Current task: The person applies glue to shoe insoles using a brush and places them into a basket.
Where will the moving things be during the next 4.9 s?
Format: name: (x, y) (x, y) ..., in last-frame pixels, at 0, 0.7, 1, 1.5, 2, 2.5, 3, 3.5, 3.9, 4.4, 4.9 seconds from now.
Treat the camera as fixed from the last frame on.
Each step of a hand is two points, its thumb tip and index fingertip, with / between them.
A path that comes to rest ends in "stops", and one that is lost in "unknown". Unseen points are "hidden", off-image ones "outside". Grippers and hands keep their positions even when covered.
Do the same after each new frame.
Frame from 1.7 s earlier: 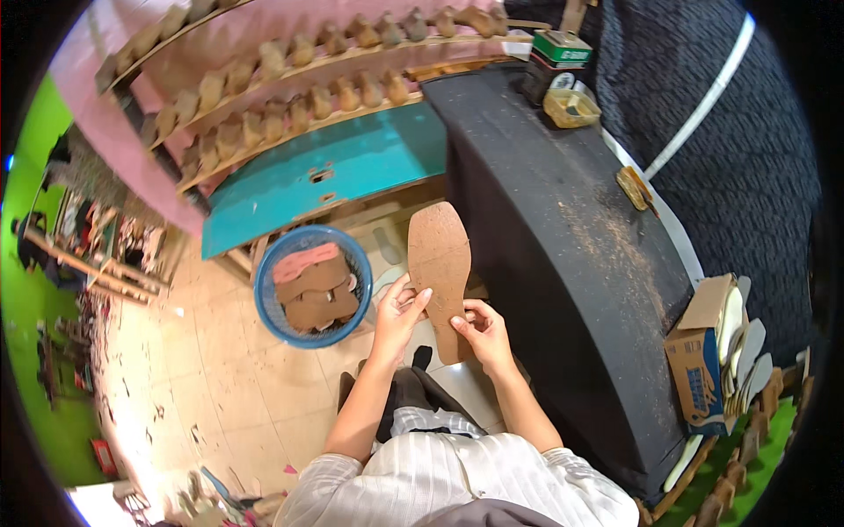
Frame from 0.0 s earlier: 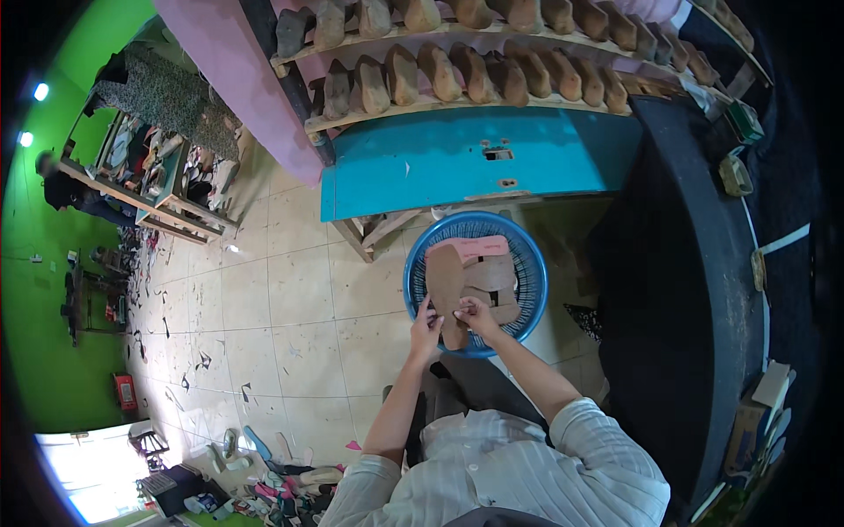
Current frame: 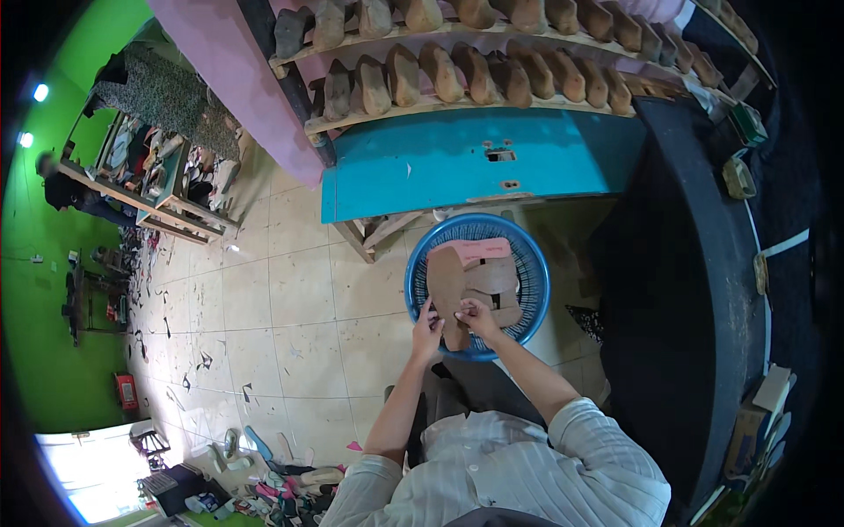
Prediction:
left hand: (443, 321)/(427, 297) (444, 320)/(432, 297) (442, 320)/(435, 303) (436, 341)/(434, 337) (561, 366)/(564, 363) (698, 417)/(703, 418) (725, 415)/(728, 413) (749, 389)/(755, 392) (747, 395)/(751, 394) (738, 373)/(746, 371) (761, 306)/(758, 302)
right hand: (455, 315)/(457, 304) (448, 311)/(453, 295) (458, 310)/(463, 299) (497, 332)/(501, 328) (617, 411)/(621, 410) (697, 462)/(699, 462) (727, 453)/(730, 454) unknown

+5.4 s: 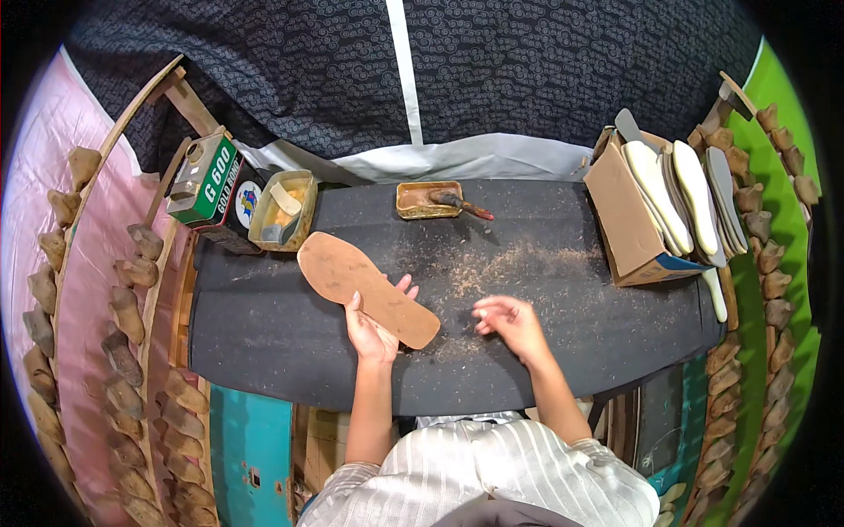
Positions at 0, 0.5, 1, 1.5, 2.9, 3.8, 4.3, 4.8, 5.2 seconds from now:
brown shoe insole with grey back: (367, 290) (369, 302) (367, 299) (394, 302) (394, 300) (390, 309) (389, 308) (400, 309) (399, 308)
glue brush with red handle: (460, 204) (462, 200) (453, 193) (433, 234) (422, 264) (414, 279) (437, 275) (460, 276) (452, 286)
left hand: (355, 293)/(378, 273) (336, 310)/(385, 286) (335, 309)/(385, 284) (364, 313)/(427, 313) (363, 312)/(422, 314) (359, 321)/(416, 321) (361, 322)/(416, 322) stops
right hand: (482, 313)/(476, 303) (468, 209)/(475, 197) (470, 210)/(475, 193) (459, 257)/(462, 230) (460, 281)/(462, 254) (451, 297)/(450, 271) (466, 295)/(466, 271) (484, 299)/(485, 275) (481, 303)/(481, 279)

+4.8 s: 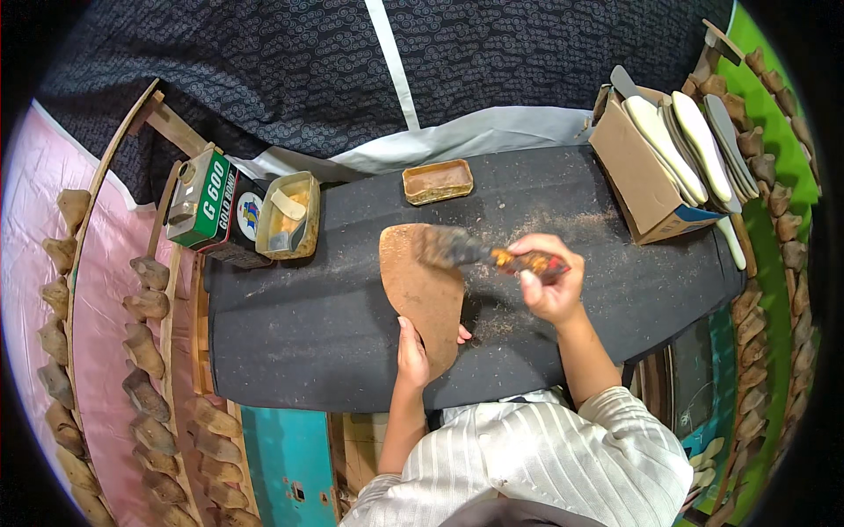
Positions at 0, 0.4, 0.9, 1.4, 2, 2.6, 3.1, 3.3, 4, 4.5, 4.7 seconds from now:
brown shoe insole with grey back: (425, 299) (424, 298) (404, 307) (389, 307) (397, 285) (414, 297) (424, 299) (415, 296) stops
glue brush with red handle: (489, 254) (481, 266) (462, 169) (461, 164) (432, 296) (454, 273) (448, 250) (465, 302) (460, 255) (463, 254) (472, 297)
left hand: (396, 317)/(451, 311) (393, 316)/(449, 307) (380, 328)/(428, 310) (367, 329)/(407, 303) (347, 317)/(397, 274) (362, 323)/(432, 289) (369, 324)/(441, 294) (365, 323)/(439, 297) (362, 330)/(442, 299) (361, 329)/(443, 303) (359, 329)/(437, 299)
right hand: (513, 275)/(511, 250) (511, 280)/(508, 255) (476, 170)/(478, 159) (474, 174)/(477, 159) (456, 314)/(449, 283) (483, 288)/(471, 261) (481, 267)/(472, 241) (489, 300)/(476, 276) (492, 279)/(480, 254) (500, 264)/(485, 243) (500, 288)/(482, 267)

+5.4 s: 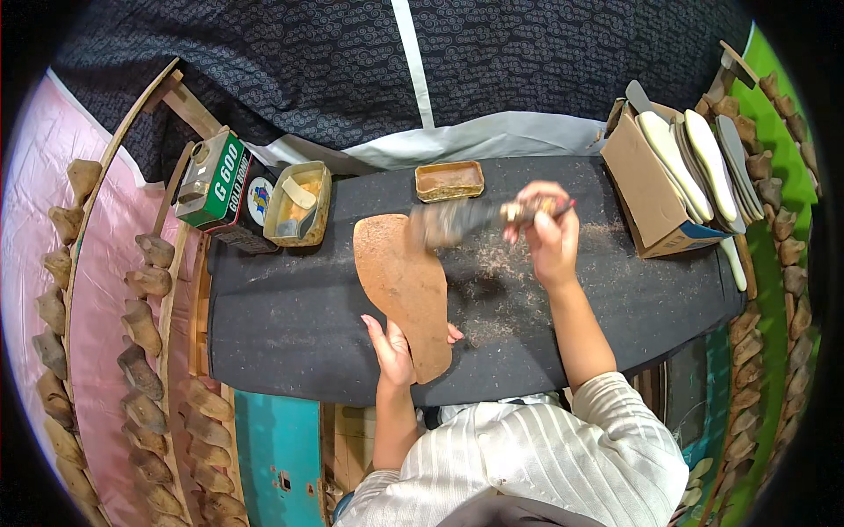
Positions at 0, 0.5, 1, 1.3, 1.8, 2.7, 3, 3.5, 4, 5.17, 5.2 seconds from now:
brown shoe insole with grey back: (407, 295) (397, 299) (398, 295) (398, 297) (403, 304) (402, 304) (405, 299) (410, 298) (405, 296) (384, 298) (384, 298)
glue brush with red handle: (491, 215) (476, 173) (478, 202) (460, 260) (455, 269) (454, 306) (448, 332) (455, 327) (463, 321) stops
left hand: (360, 317)/(431, 294) (368, 316)/(422, 299) (369, 312)/(423, 294) (368, 314)/(423, 296) (374, 320)/(432, 305) (366, 321)/(416, 295) (367, 319)/(409, 292) (374, 317)/(418, 292) (373, 314)/(415, 288) (352, 314)/(402, 290) (353, 313)/(404, 290)
right hand: (536, 215)/(521, 198) (480, 170)/(485, 161) (512, 214)/(512, 191) (476, 285)/(486, 255) (475, 301)/(479, 272) (470, 329)/(465, 307) (468, 344)/(458, 325) (472, 347)/(463, 325) (482, 340)/(472, 317) (489, 324)/(469, 317) (493, 313)/(476, 306)

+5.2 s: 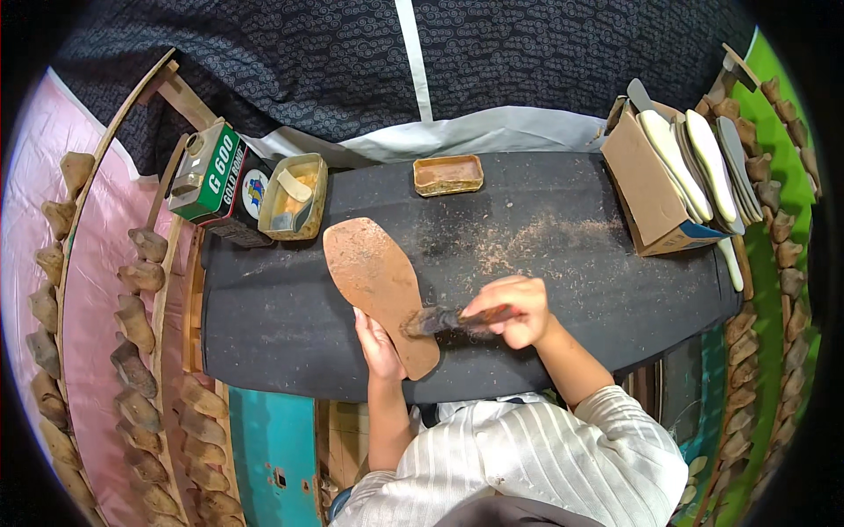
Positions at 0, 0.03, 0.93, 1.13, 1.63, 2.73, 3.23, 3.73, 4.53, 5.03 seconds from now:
brown shoe insole with grey back: (381, 294) (381, 294) (377, 292) (371, 288) (376, 275) (384, 278) (382, 279) (376, 282) (368, 284) (360, 283)
glue brush with red handle: (456, 319) (461, 315) (478, 174) (480, 181) (437, 284) (432, 299) (425, 306) (427, 308) (439, 345) (440, 349)
left hand: (349, 310)/(399, 286) (349, 309)/(401, 286) (356, 310)/(397, 281) (349, 304)/(383, 272) (349, 294)/(379, 260) (360, 299)/(390, 265) (355, 300)/(383, 266) (351, 304)/(378, 268) (354, 302)/(382, 266) (345, 305)/(368, 266)
right hand: (488, 321)/(469, 314) (493, 310)/(476, 303) (491, 184)/(480, 169) (500, 200)/(488, 182) (457, 312)/(449, 290) (454, 334)/(449, 308) (452, 338)/(441, 318) (454, 336)/(440, 319) (458, 360)/(444, 344) (464, 359)/(446, 348)

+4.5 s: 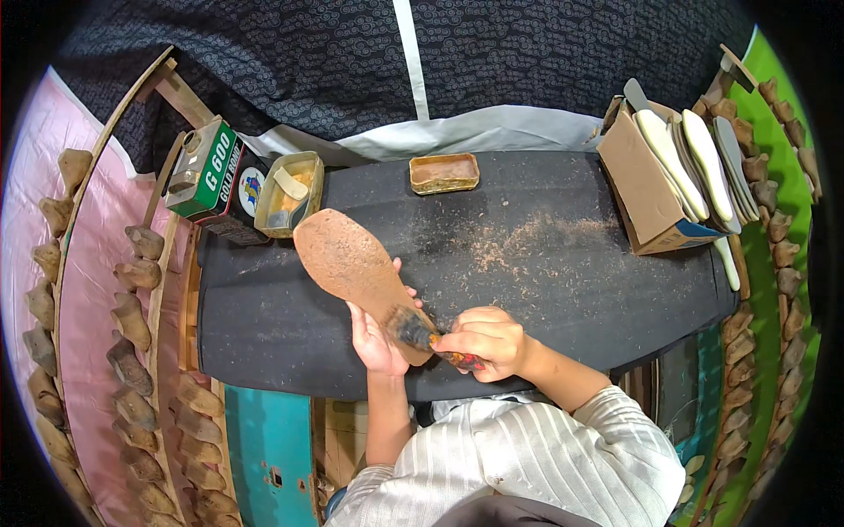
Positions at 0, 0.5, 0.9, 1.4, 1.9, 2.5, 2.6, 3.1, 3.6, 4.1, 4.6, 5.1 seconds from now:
brown shoe insole with grey back: (363, 281) (355, 281) (358, 287) (368, 281) (373, 278) (394, 280) (393, 280) (379, 274) (374, 269) (349, 273) (340, 281) (337, 282)
glue brush with red handle: (434, 341) (435, 346) (480, 178) (461, 164) (454, 236) (438, 309) (432, 315) (446, 330) (452, 341) (461, 345) (463, 348) (472, 333)
left hand: (348, 299)/(377, 263) (340, 302)/(363, 263) (338, 304)/(362, 266) (350, 302)/(377, 265) (351, 296)/(379, 259) (370, 302)/(408, 262) (370, 299)/(412, 260) (363, 293)/(393, 253) (360, 289)/(384, 247) (334, 291)/(354, 246) (320, 300)/(331, 254) (316, 297)/(333, 252)
right hand: (453, 357)/(439, 341) (459, 356)/(441, 344) (507, 192)/(494, 178) (468, 164)/(462, 156) (495, 247)/(469, 228) (465, 337)/(451, 317) (467, 336)/(447, 323) (477, 339)/(455, 333) (474, 354)/(463, 345) (485, 354)/(469, 344) (488, 359)/(471, 348) (500, 345)/(481, 332)

